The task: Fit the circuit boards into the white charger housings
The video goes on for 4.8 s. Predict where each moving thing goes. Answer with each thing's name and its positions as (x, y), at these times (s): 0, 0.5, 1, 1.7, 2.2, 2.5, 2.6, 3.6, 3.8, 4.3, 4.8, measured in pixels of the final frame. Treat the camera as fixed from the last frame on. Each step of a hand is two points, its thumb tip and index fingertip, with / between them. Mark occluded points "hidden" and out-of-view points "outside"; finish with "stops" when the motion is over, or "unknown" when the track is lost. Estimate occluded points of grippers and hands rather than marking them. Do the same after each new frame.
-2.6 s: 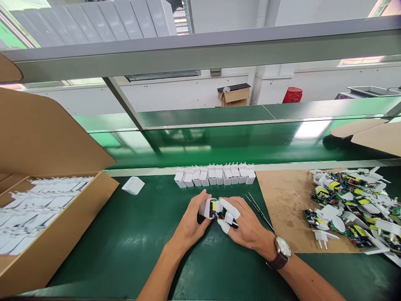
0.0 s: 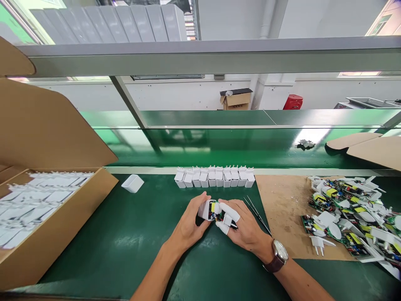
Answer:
white charger housing: (205, 210) (214, 215) (211, 213) (212, 211) (213, 211) (215, 211) (214, 211) (217, 214) (215, 213) stops
circuit board with white plug cap: (217, 211) (222, 215) (212, 205) (213, 208) (212, 209) (212, 210) (212, 210) hidden hidden hidden (218, 202)
left hand: (208, 216)/(206, 194) (214, 222)/(213, 196) (208, 211)/(206, 191) (214, 223)/(202, 191) (207, 212)/(203, 192) (205, 209)/(212, 204) (205, 209)/(211, 203) (221, 225)/(211, 198) (220, 224)/(210, 198) (220, 223)/(211, 199) (217, 221)/(213, 200)
right hand: (223, 221)/(220, 202) (217, 226)/(220, 202) (220, 220)/(211, 209) (221, 217)/(213, 212) (221, 216)/(213, 207) (221, 215)/(216, 207) (221, 215)/(217, 208) (223, 206)/(213, 211) (221, 208)/(212, 214) (220, 207)/(212, 216) (219, 213)/(221, 204)

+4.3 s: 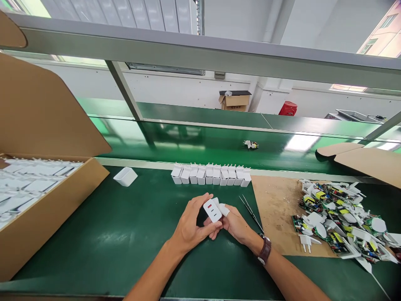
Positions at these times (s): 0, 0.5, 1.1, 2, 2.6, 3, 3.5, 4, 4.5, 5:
white charger housing: (212, 211) (209, 210) (211, 211) (160, 167) (171, 174) stops
circuit board with white plug cap: (251, 145) (251, 145) (251, 145) (251, 145) (251, 145) (251, 145) (233, 142) (240, 138) (244, 243) (210, 253)
left hand: (216, 220)/(210, 195) (214, 218)/(211, 197) (214, 216)/(214, 214) (172, 176)/(163, 169) (167, 173)/(170, 170) (214, 148)/(211, 149) (217, 147)/(216, 142) (211, 142)/(216, 132) (205, 240)/(217, 221) (129, 183)/(127, 177)
right hand: (218, 204)/(209, 213) (216, 210)/(218, 201) (211, 226)/(214, 191) (215, 224)/(213, 200) (215, 223)/(208, 207) (202, 235)/(200, 230) unknown

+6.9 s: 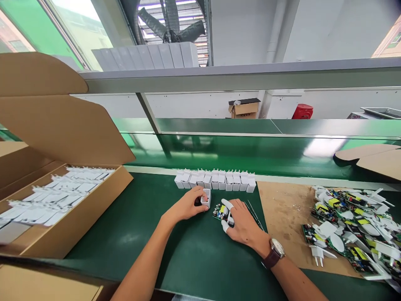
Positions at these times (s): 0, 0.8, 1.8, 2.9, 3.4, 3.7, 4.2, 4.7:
white charger housing: (206, 198) (200, 199) (210, 200) (213, 201) (213, 201) (216, 204) (212, 206) (208, 208)
circuit board with white plug cap: (222, 213) (221, 203) (220, 202) (223, 203) (222, 202) (224, 206) (214, 199) (215, 203)
left hand: (207, 207)/(205, 203) (205, 208)/(208, 188) (212, 209)/(217, 192) (212, 210)/(217, 196) (213, 210)/(218, 195) (215, 214)/(221, 198) (213, 204)/(216, 186) (220, 218)/(210, 183)
right hand: (228, 222)/(221, 203) (228, 212)/(224, 192) (228, 213)/(225, 194) (229, 215)/(225, 192) (228, 214)/(225, 192) (225, 215)/(225, 193) (225, 213)/(219, 204) (221, 217)/(211, 205)

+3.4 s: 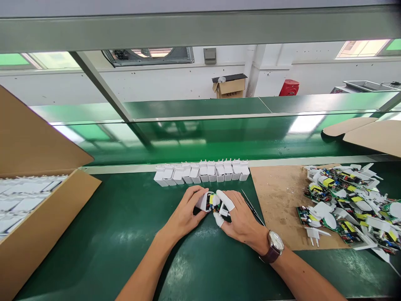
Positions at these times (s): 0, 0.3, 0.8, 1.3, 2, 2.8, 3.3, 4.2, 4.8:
white charger housing: (203, 201) (208, 204) (208, 207) (207, 211) (208, 206) (209, 203) (213, 203) (211, 202) (214, 205)
circuit board with white plug cap: (214, 201) (217, 205) (205, 197) (207, 202) (207, 199) (208, 198) (210, 196) (214, 193) hidden
left hand: (204, 207)/(209, 191) (207, 211)/(213, 193) (204, 203)/(205, 181) (213, 218)/(197, 180) (216, 224)/(195, 179) (202, 199)/(198, 178) (215, 214)/(203, 184) (212, 210)/(207, 183) (213, 214)/(213, 208)
right hand: (222, 212)/(217, 190) (218, 214)/(217, 191) (218, 211)/(211, 203) (214, 215)/(202, 205) (220, 209)/(208, 204) (217, 210)/(209, 200) (220, 199)/(214, 200) (216, 206)/(217, 196) (211, 221)/(215, 186)

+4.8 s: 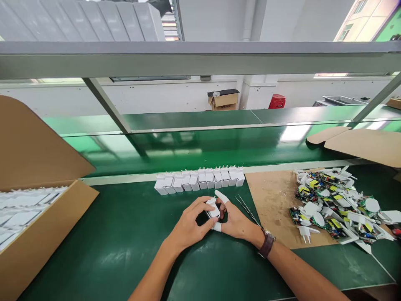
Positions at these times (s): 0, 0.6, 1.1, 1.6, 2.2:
white charger housing: (213, 210) (212, 215) (167, 159) (144, 190) (161, 184)
left hand: (213, 218)/(213, 212) (216, 225)/(212, 222) (172, 168)/(166, 161) (145, 194)/(148, 172) (167, 194)/(170, 176)
right hand: (211, 226)/(214, 191) (211, 230)/(211, 197) (214, 219)/(213, 196) (216, 219)/(211, 205) (218, 218)/(212, 210)

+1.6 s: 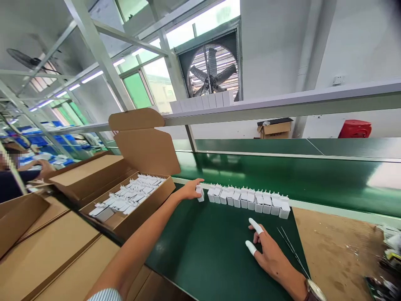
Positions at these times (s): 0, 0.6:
white charger housing: (200, 193) (211, 193)
left hand: (201, 196)/(204, 181) (214, 202)/(218, 188)

